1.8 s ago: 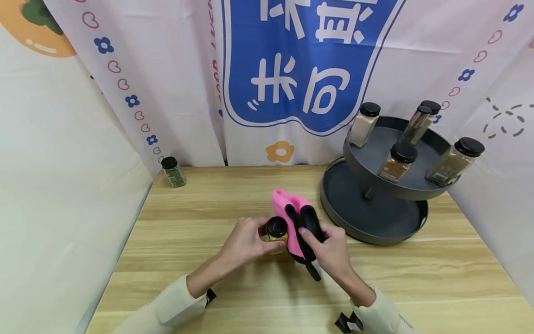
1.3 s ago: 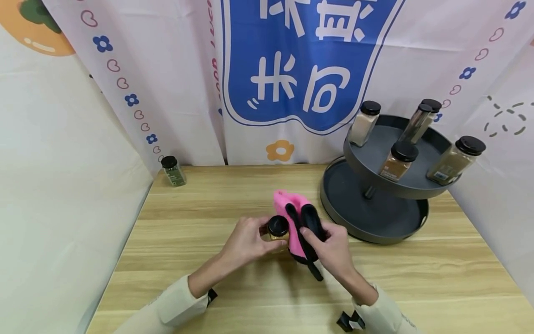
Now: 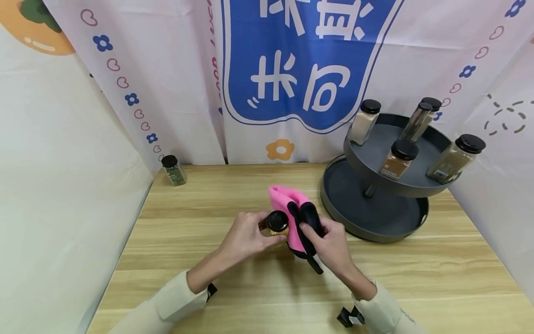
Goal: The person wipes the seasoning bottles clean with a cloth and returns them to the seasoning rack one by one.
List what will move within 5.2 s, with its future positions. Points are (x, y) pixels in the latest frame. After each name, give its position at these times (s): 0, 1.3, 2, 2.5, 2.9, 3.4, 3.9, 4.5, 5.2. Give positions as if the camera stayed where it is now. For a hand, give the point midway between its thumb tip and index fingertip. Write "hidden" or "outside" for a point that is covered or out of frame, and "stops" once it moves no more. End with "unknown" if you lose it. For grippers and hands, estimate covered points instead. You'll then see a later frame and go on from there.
pink cloth with black trim: (296, 219) (300, 212) (296, 222) (297, 224) (297, 214) (297, 212) (299, 228) (308, 223) (309, 224)
left hand: (276, 230) (277, 232) (276, 227) (276, 226) (275, 227) (276, 227) (275, 228) (270, 234) (269, 240)
right hand: (294, 228) (298, 225) (293, 229) (292, 227) (296, 228) (297, 227) (295, 232) (305, 225) (305, 226)

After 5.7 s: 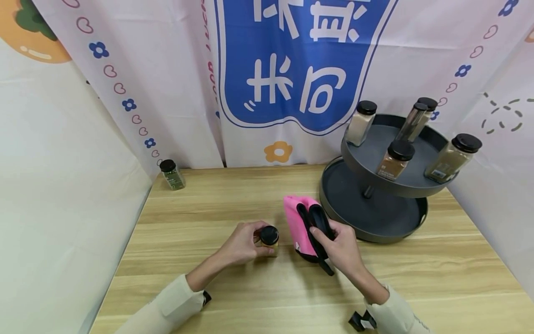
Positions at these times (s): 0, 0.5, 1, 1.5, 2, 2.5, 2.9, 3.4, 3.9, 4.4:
yellow seasoning bottle with black cap: (270, 239) (269, 239) (269, 239) (274, 237) (279, 237) (278, 234) stops
pink cloth with black trim: (307, 226) (307, 227) (307, 227) (307, 227) (307, 228) (301, 222) (294, 221) (293, 219) stops
left hand: (268, 243) (267, 240) (263, 243) (273, 239) (276, 238) (277, 233) stops
right hand: (303, 229) (303, 229) (303, 229) (304, 230) (304, 230) (298, 230) (290, 231) stops

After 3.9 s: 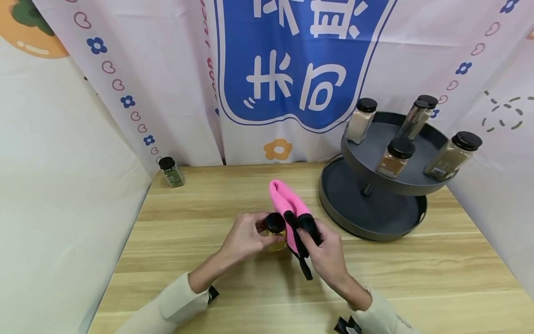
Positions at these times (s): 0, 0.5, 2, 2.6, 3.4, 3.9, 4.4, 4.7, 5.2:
yellow seasoning bottle with black cap: (276, 231) (276, 231) (272, 230) (273, 229) (269, 226) stops
pink cloth with black trim: (294, 217) (296, 215) (293, 214) (293, 213) (292, 229) (290, 228) (290, 228) (289, 213) (291, 226)
left hand: (275, 229) (274, 229) (272, 231) (272, 227) (267, 224) stops

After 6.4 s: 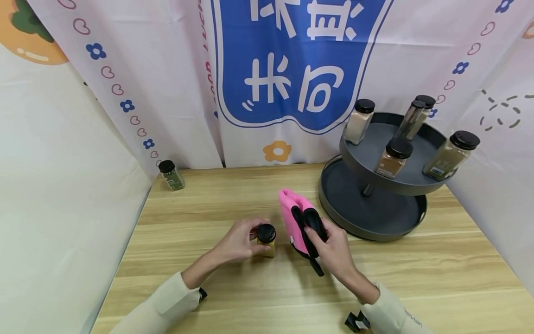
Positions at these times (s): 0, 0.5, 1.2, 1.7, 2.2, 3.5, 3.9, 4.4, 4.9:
yellow seasoning bottle with black cap: (266, 239) (266, 241) (266, 240) (271, 238) (274, 238) (271, 227) stops
left hand: (264, 239) (265, 242) (263, 241) (269, 239) (272, 240) (271, 229) stops

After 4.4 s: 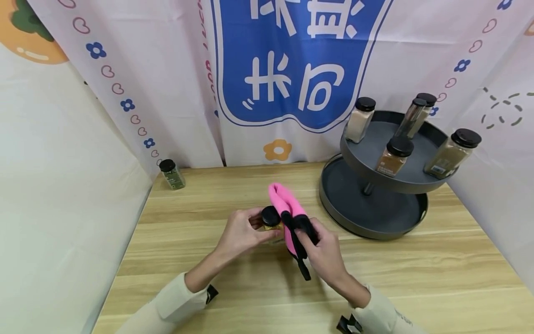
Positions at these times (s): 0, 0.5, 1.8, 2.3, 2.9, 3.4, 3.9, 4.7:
yellow seasoning bottle with black cap: (271, 225) (274, 225) (272, 226) (271, 226) (271, 226) (270, 228) (269, 231) (266, 237)
pink cloth with black trim: (293, 219) (294, 218) (293, 212) (293, 215) (293, 213) (293, 228) (296, 220) (305, 220)
left hand: (271, 226) (272, 226) (270, 226) (269, 227) (269, 227) (268, 228) (267, 231) (265, 238)
right hand: (289, 230) (291, 229) (290, 227) (290, 228) (290, 229) (288, 235) (294, 229) (302, 226)

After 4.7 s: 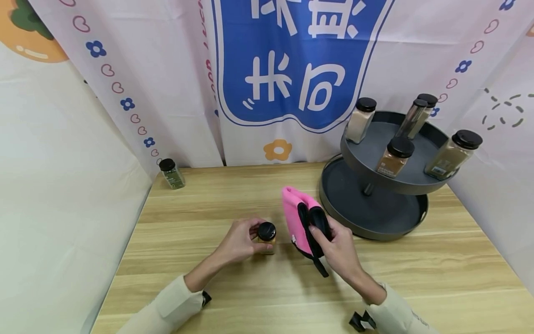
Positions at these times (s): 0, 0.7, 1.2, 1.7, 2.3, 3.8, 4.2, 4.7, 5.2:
yellow seasoning bottle with black cap: (266, 238) (265, 237) (268, 237) (271, 237) (269, 237) (270, 211) stops
pink cloth with black trim: (305, 221) (305, 221) (307, 221) (308, 221) (308, 220) (309, 209) stops
left hand: (265, 238) (266, 234) (271, 234) (270, 238) (267, 239) (260, 208) stops
right hand: (302, 226) (302, 226) (304, 226) (306, 227) (306, 227) (304, 223) (303, 219) (302, 215) (301, 215)

